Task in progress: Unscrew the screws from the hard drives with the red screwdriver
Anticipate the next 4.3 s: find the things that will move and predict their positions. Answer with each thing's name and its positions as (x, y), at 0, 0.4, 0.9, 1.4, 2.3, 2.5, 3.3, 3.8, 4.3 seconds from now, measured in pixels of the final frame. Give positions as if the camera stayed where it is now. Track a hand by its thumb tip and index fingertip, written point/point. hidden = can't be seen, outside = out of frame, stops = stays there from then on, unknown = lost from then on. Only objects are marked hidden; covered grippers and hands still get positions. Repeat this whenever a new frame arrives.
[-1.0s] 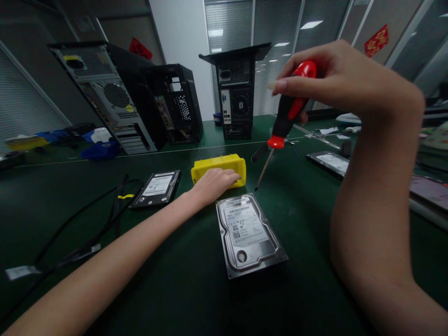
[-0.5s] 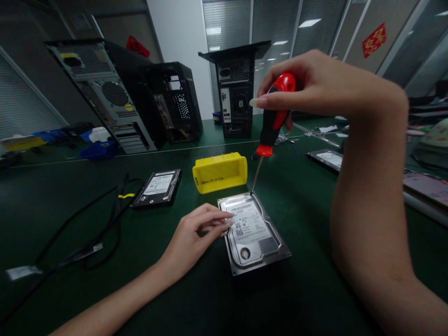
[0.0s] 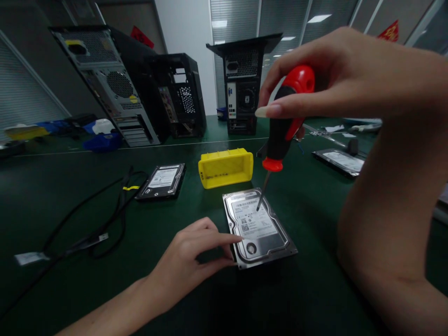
red and black screwdriver: (281, 138) (272, 145) (269, 147) (269, 147) (265, 149) stops
small metal screw: hidden (240, 266) (218, 268) (220, 275) (230, 275) (247, 268) (243, 268) hidden hidden
left hand: (234, 259)/(245, 241) (234, 263)/(244, 238) (215, 265)/(218, 264) (216, 274)/(220, 271) (229, 273)/(230, 272) (241, 268)/(241, 263) (239, 271)/(242, 262) (245, 274)/(242, 257) (243, 260)/(234, 250)
right hand: (269, 116)/(263, 112) (262, 130)/(258, 118) (256, 133)/(255, 121) (254, 133)/(257, 123) (251, 137)/(256, 125) stops

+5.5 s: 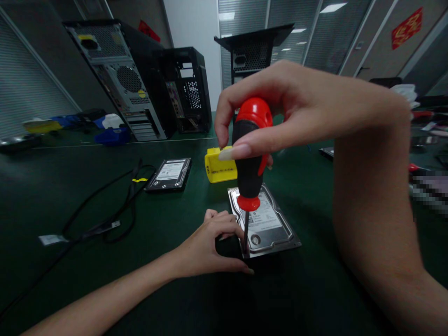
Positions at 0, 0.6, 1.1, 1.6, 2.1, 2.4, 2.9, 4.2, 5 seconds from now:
red and black screwdriver: (251, 173) (251, 173) (250, 175) (248, 177) (243, 182) (234, 186) (232, 186) (236, 182) (246, 179)
left hand: (252, 276)/(245, 250) (250, 266)/(244, 251) (250, 268)/(244, 252) (250, 268)/(245, 254) (251, 270)/(245, 254) (251, 269)/(245, 255) (254, 267)/(250, 257) (252, 269)/(244, 253) (251, 269)/(245, 253)

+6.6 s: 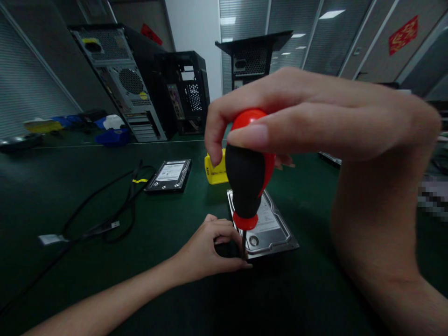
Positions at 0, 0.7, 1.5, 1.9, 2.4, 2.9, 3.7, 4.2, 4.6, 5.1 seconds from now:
red and black screwdriver: (248, 185) hidden hidden (239, 188) (238, 185) (249, 179) (247, 181) (240, 180) (238, 180) (234, 181)

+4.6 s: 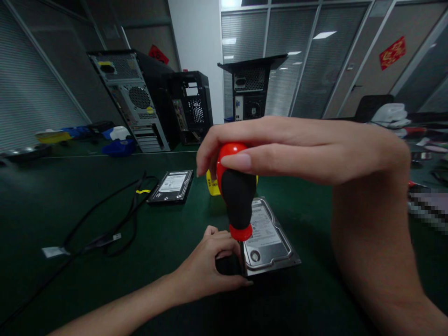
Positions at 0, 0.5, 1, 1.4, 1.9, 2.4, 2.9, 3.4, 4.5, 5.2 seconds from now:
right hand: (221, 156)/(206, 187) (218, 179)/(219, 191) (208, 177)/(237, 180) (216, 146)/(211, 186) (214, 171)/(229, 201) (201, 168)/(215, 194) (201, 174)/(233, 190) (202, 159)/(228, 191) (213, 155)/(225, 190) unknown

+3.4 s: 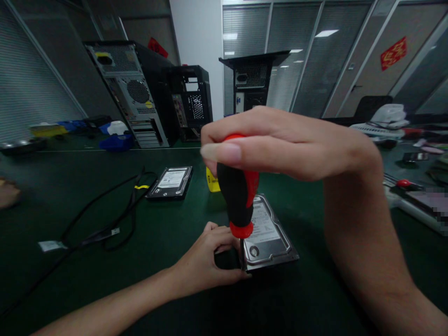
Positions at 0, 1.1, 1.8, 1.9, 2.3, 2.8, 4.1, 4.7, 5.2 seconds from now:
red and black screwdriver: (239, 199) (249, 198) (241, 200) (243, 200) (241, 198) (236, 200) (244, 198) (293, 132) (342, 84)
left hand: (248, 278)/(241, 262) (249, 281)/(242, 260) (248, 280)/(241, 261) (248, 280)/(241, 261) (249, 281)/(241, 261) (249, 283)/(239, 263) (250, 282)/(241, 263) (226, 215)/(221, 218) (228, 179)/(233, 177)
right hand: (206, 149)/(231, 184) (218, 145)/(228, 184) unknown

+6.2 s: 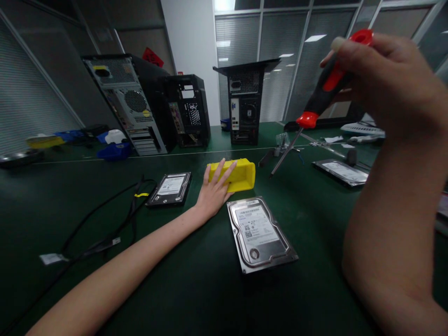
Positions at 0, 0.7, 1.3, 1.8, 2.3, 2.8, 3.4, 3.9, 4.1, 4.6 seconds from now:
red and black screwdriver: (318, 100) (316, 106) (289, 140) (288, 148) (287, 143) (286, 146) (287, 147) (292, 145) (312, 139) (312, 142)
left hand: (232, 192)/(236, 180) (229, 191)/(229, 191) (253, 188)/(251, 188) (262, 195)/(263, 198) (260, 196)/(262, 197) (262, 195)/(265, 197) (264, 197)/(269, 200) (269, 194)/(270, 196) (276, 199)/(278, 198) (279, 201)/(281, 202)
right hand: (335, 47)/(320, 67) (330, 53)/(312, 71) (287, 128)/(287, 127) (285, 138)/(283, 133) (284, 135)/(284, 127) (283, 138)/(281, 130) (284, 138)/(281, 131) (291, 136)/(290, 130) (311, 127)/(309, 125) (311, 130)/(311, 127)

